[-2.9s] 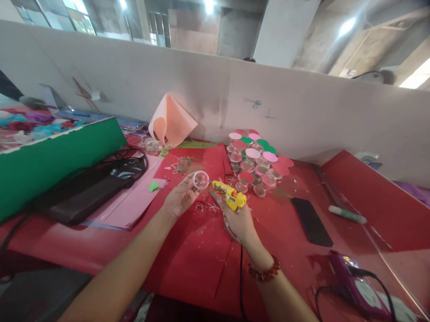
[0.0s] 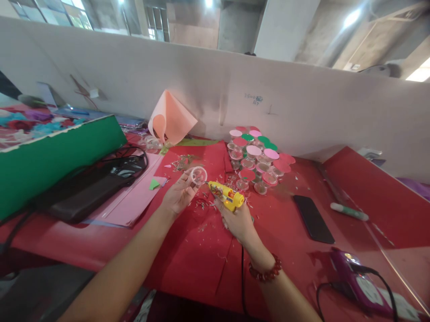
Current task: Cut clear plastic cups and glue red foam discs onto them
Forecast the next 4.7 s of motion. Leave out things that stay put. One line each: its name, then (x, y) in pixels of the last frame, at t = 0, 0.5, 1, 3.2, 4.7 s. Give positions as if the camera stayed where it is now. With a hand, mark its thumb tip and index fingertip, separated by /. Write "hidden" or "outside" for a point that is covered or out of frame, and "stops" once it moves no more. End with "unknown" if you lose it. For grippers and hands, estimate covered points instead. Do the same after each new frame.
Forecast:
clear plastic cup: (199, 175) (198, 175) (201, 174) (201, 177) (164, 163)
yellow hot glue gun: (228, 196) (229, 194) (234, 191) (232, 192) (272, 216)
left hand: (191, 178)/(191, 165) (191, 178)/(192, 165) (196, 179)/(195, 170) (197, 179)/(196, 171) (156, 164)/(156, 161)
right hand: (217, 200)/(215, 194) (218, 199)/(218, 205) (222, 194)/(223, 203) (221, 196)/(218, 196) (271, 217)/(272, 209)

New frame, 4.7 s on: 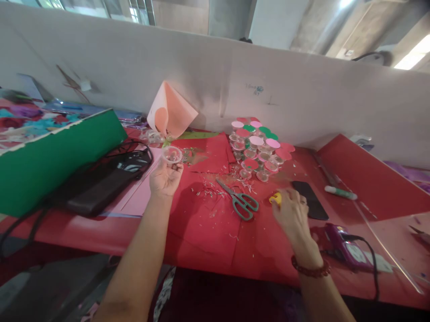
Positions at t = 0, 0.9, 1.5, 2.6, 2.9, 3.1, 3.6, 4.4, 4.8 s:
clear plastic cup: (173, 156) (158, 155) (162, 155) (169, 179) (183, 192) (184, 195) (189, 198) (189, 199) (201, 192)
left hand: (165, 156)/(165, 154) (151, 157)/(154, 154) (155, 158)/(157, 152) (170, 183)/(171, 173) (183, 199)/(184, 187) (185, 201)/(187, 189) (185, 204)/(194, 192) (184, 203)/(189, 192) (182, 171)/(185, 164)
right hand: (274, 200)/(274, 193) (212, 172)/(212, 172) (226, 165)/(224, 166) (186, 223)/(195, 226) (187, 229)/(198, 233) (188, 229)/(198, 233) (187, 232)/(197, 237) (219, 196)/(221, 212) (225, 181)/(221, 190)

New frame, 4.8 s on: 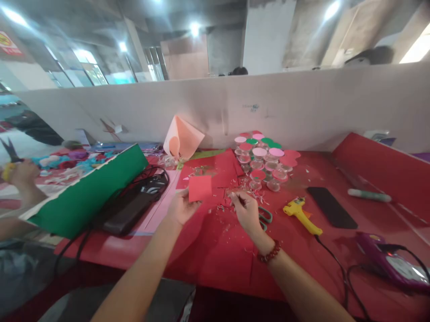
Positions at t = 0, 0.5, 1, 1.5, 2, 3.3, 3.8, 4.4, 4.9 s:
clear plastic cup: (212, 206) (226, 195) (240, 184) (237, 187) (235, 186) (237, 189) stops
red foam square: (200, 188) (231, 178) (243, 182) (240, 186) (237, 186) (239, 189) stops
left hand: (193, 188)/(196, 181) (226, 181)/(227, 178) (225, 182)/(230, 179) (237, 189)/(233, 184) (235, 187)/(233, 183) (238, 191)/(237, 184) (239, 191)/(237, 183) (239, 193)/(236, 179) (239, 191)/(233, 176)
right hand: (232, 194)/(231, 203) (233, 193)/(238, 181) (239, 190)/(242, 180) (236, 193)/(240, 183) (242, 188)/(241, 185) (245, 190)/(244, 190) (246, 191)/(247, 193) stops

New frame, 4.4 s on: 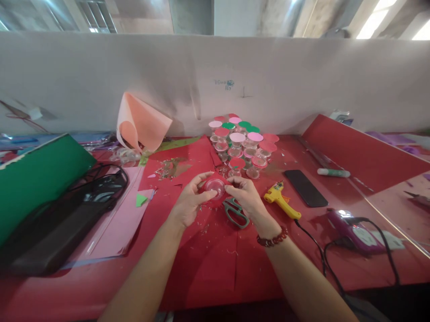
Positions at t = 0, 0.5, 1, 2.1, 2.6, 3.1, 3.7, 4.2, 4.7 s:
clear plastic cup: (215, 188) (215, 188) (216, 190) (216, 191) (218, 183) (218, 188) (220, 195) (220, 199) (216, 196)

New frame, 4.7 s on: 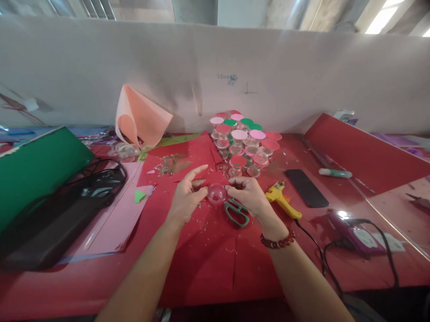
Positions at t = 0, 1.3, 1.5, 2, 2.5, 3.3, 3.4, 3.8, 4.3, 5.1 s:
clear plastic cup: (216, 194) (214, 185) (212, 185) (215, 190) (216, 184) (213, 187) (215, 185) (218, 189) stops
red foam square: (216, 188) (213, 180) (213, 180) (215, 186) (216, 182) (214, 185) (215, 183) (219, 187) (214, 187) (218, 190)
left hand: (210, 190)/(206, 166) (216, 184)/(206, 167) (217, 185)/(207, 168) (218, 192)/(213, 174) (217, 187)/(211, 177) (220, 189)/(211, 175) (218, 187)/(210, 173) (218, 191)/(212, 174) (219, 189)/(211, 173) (220, 195)/(213, 173)
right hand: (226, 189)/(226, 192) (223, 180)/(222, 182) (225, 178)/(223, 183) (224, 181)/(227, 188) (227, 176)/(228, 184) (224, 180)/(222, 185) (227, 178)/(224, 184) (226, 182)/(227, 186) stops

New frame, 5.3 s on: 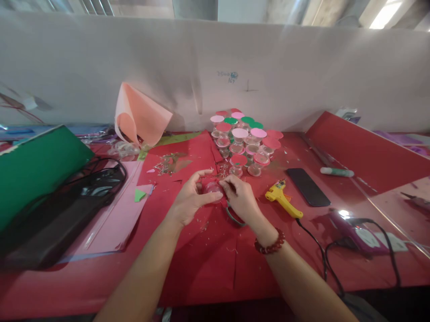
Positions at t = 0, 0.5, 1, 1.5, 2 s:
right hand: (222, 182)/(224, 189) (226, 177)/(228, 185) (223, 180)/(224, 190) (227, 174)/(224, 181) (221, 180)/(227, 192)

